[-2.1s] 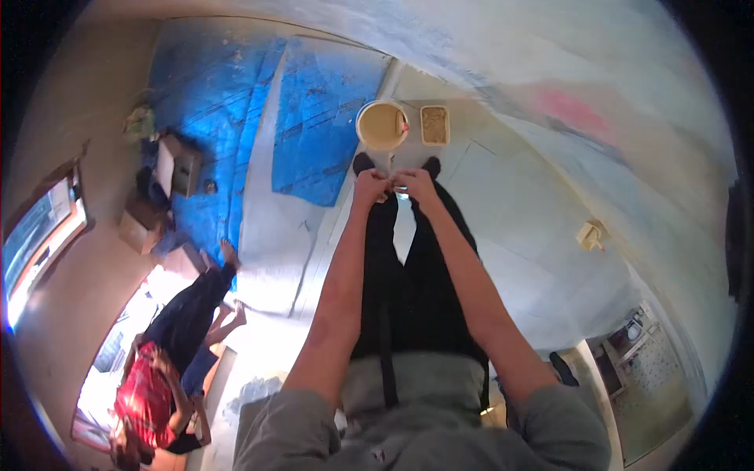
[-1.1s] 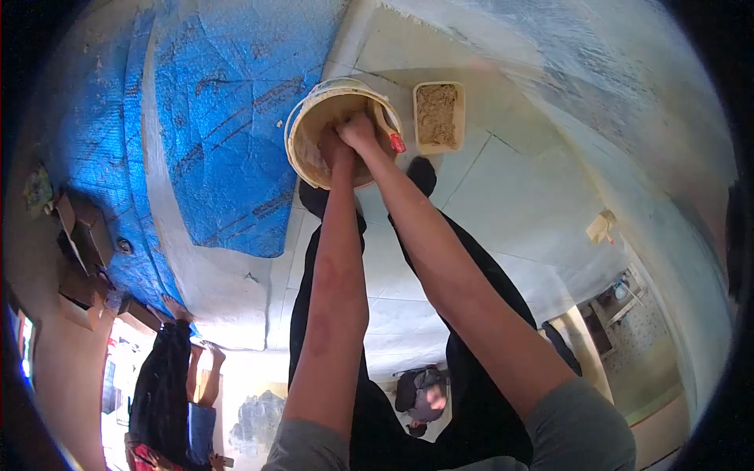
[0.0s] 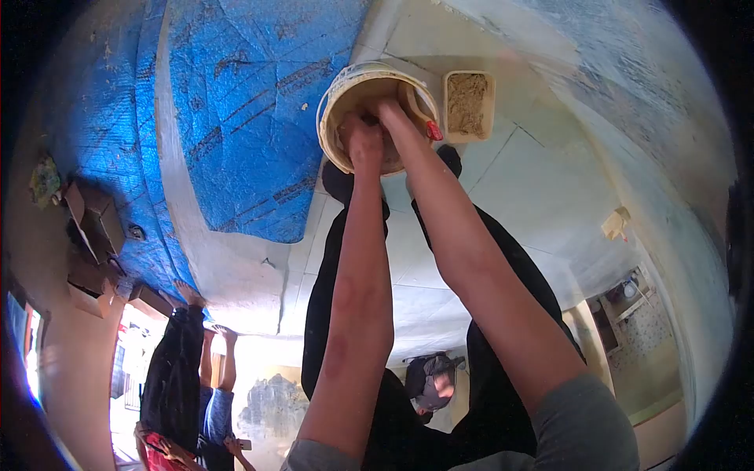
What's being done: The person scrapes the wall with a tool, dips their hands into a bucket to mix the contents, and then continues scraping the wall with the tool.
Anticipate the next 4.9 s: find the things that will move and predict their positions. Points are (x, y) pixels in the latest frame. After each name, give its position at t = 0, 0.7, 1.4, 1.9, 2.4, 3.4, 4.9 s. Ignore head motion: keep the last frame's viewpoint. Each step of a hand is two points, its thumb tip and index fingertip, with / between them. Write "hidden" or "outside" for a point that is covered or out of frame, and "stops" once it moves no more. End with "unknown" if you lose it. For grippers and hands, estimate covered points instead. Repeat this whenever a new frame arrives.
left hand: (375, 122)/(364, 117) (373, 114)/(366, 123) (373, 117)/(360, 126) (371, 106)/(359, 114) (372, 106)/(365, 114) (354, 88)/(348, 97) (362, 103)/(346, 94)
right hand: (352, 111)/(358, 97) (355, 98)/(368, 87) (353, 94)/(368, 79) (362, 88)/(368, 79) (356, 94)/(365, 85) (366, 108)/(366, 107) (365, 116)/(373, 113)

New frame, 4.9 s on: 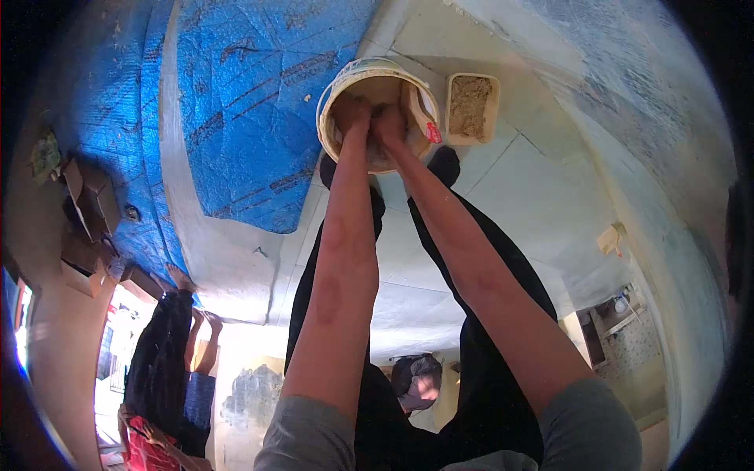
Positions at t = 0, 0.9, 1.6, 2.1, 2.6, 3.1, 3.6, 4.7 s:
left hand: (365, 98)/(349, 89) (389, 130)/(382, 130) (217, 408)/(222, 384) outside unknown
right hand: (367, 111)/(376, 109) (415, 165)/(425, 178) (641, 470)/(641, 466) unknown

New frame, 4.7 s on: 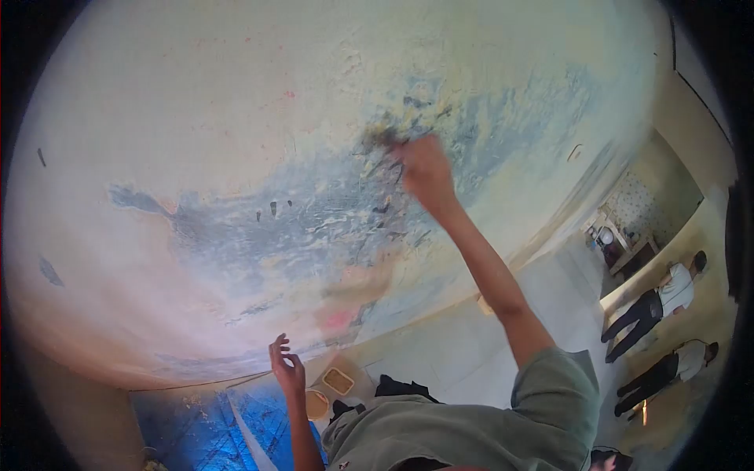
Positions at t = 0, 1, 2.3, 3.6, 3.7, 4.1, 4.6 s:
small dark scraper tool: (392, 142) (434, 236) (415, 242) (443, 83) (393, 121) (435, 118) (402, 133)
left hand: (289, 357)/(283, 335) (383, 348)/(384, 329) (323, 428)/(323, 431) (309, 413)/(312, 412) (308, 406)/(311, 405) (308, 411)/(311, 409) (309, 424)/(311, 423)
right hand: (430, 140)/(421, 137) (443, 243)/(445, 236) (410, 250)/(412, 248) (440, 122)/(439, 113) (426, 137)/(420, 130) (441, 147)/(442, 140) (429, 150)/(428, 144)

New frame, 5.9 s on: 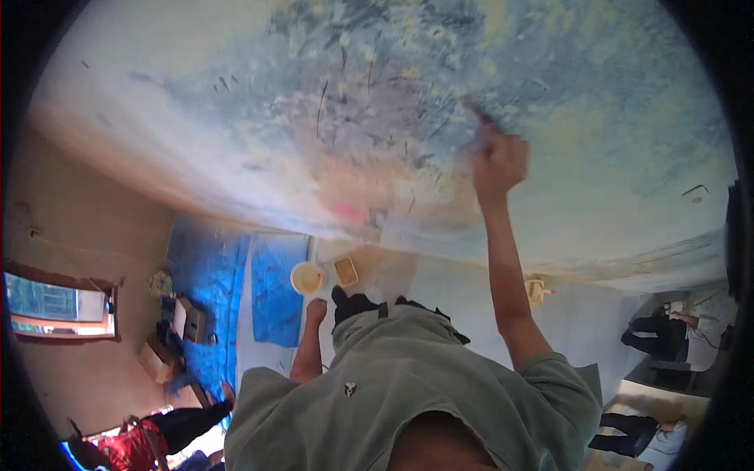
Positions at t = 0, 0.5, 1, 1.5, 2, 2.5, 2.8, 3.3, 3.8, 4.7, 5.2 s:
small dark scraper tool: (483, 117) (420, 140) outside outside outside (284, 7) (336, 25) (382, 165) (427, 153) (405, 160) (384, 171)
left hand: (323, 303)/(322, 305) (310, 317)/(312, 319) (283, 282)/(286, 281) (280, 282)/(283, 282) (277, 287)/(279, 288) (275, 287)/(277, 289) (274, 285)/(277, 290) (279, 293)/(283, 294) (311, 281)/(316, 280) (321, 279)/(326, 277) (293, 306)/(296, 306)
right hand: (498, 136)/(498, 138) (423, 152)/(422, 152) outside outside (309, 6)/outside (325, 20)/(310, 7) (357, 55)/(341, 45) (408, 175)/(402, 162) (427, 178)/(428, 167) (416, 180)/(415, 171) (398, 184)/(394, 177)

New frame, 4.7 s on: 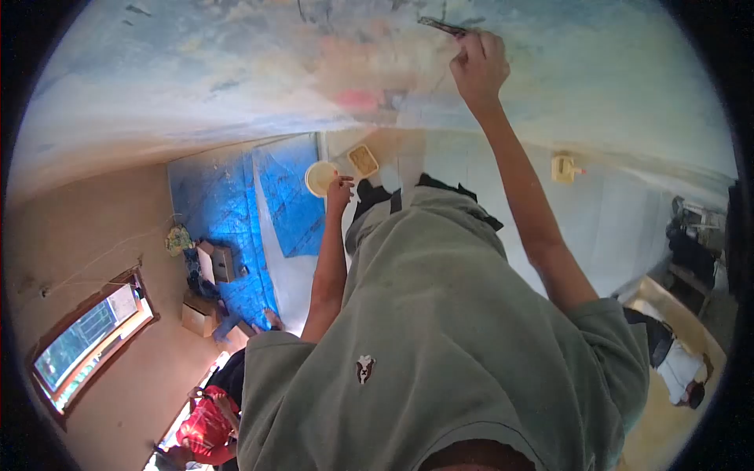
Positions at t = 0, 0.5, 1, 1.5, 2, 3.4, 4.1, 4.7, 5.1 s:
small dark scraper tool: (445, 27) (414, 43) (382, 18) outside hidden hidden hidden hidden hidden
left hand: (346, 183)/(352, 179) (320, 220)/(323, 217) (308, 202)/(312, 203) (309, 215)/(314, 214) (297, 219)/(300, 220) (303, 208)/(304, 208) (307, 209)/(309, 208) (302, 213)/(304, 214) (306, 200)/(308, 203)
right hand: (463, 52)/(463, 41) (436, 59)/(430, 49) (402, 37)/(397, 30) outside unknown

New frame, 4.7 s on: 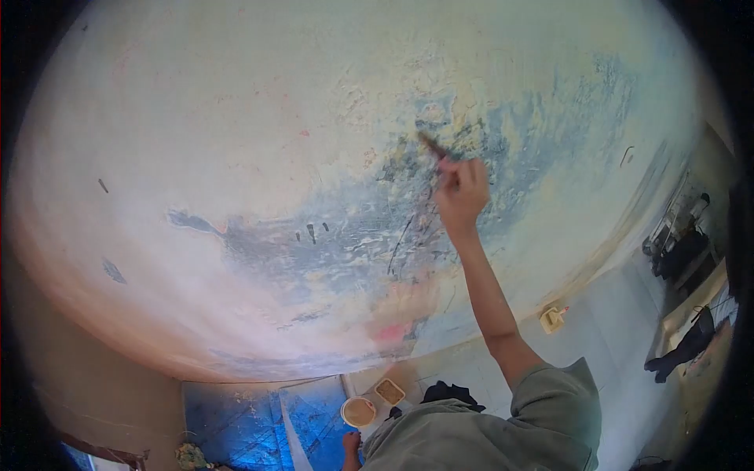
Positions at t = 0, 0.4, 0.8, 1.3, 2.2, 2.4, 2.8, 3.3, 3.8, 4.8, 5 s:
small dark scraper tool: (436, 148) (442, 131) (378, 156) (413, 181) (414, 348) (416, 344) (428, 348) (424, 339) (351, 242) (362, 179) (403, 203)
left hand: (358, 431)/(358, 433) (360, 420)/(361, 423) (360, 425)/(361, 426) (362, 428)/(362, 431) (381, 377)/(384, 377) (414, 350)/(415, 348) (433, 351)/(432, 351) (428, 343)/(424, 342) (350, 252)/(346, 250) (361, 200)/(364, 203) (390, 212)/(394, 217)
right hand: (448, 173)/(445, 173) (449, 163)/(446, 158) (415, 166)/(410, 163) (425, 209)/(421, 204) (419, 354)/(420, 354) (420, 349)/(422, 351) (439, 353)/(438, 350) (435, 347)/(433, 345) (454, 348)/(453, 354) (481, 366)/(481, 367) (488, 359)/(487, 361)

